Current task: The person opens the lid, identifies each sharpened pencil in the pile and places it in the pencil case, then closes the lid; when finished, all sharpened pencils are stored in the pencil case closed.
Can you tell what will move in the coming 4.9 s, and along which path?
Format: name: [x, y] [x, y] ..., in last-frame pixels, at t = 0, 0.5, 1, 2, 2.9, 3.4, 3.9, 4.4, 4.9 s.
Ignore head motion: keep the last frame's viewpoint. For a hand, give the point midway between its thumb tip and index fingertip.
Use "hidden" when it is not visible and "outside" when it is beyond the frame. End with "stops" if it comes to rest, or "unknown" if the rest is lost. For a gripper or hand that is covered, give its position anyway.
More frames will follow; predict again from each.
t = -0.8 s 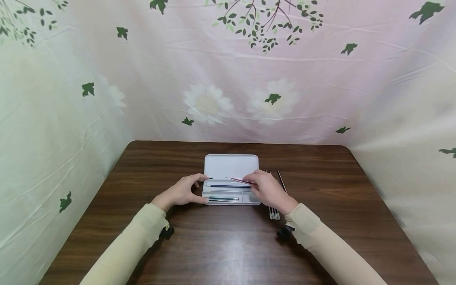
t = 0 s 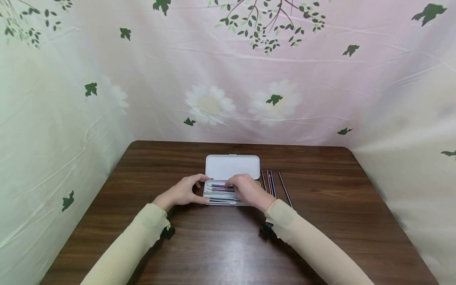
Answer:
blue striped pencil: [271, 185] [271, 185] [271, 185] [271, 185] [278, 197] [279, 192] [276, 189] [261, 185] [244, 185]
right hand: [233, 187] [250, 188] [277, 185] [276, 191] [277, 192] [280, 190] [277, 188] [263, 186] [245, 186]

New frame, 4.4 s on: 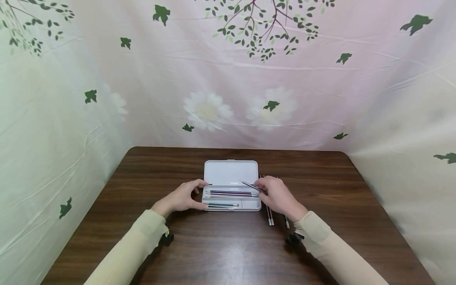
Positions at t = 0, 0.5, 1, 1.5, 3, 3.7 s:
blue striped pencil: [259, 189] [242, 190] [230, 188] [232, 191] stops
right hand: [262, 191] [244, 191] [230, 189] [242, 191] [259, 184] [260, 186]

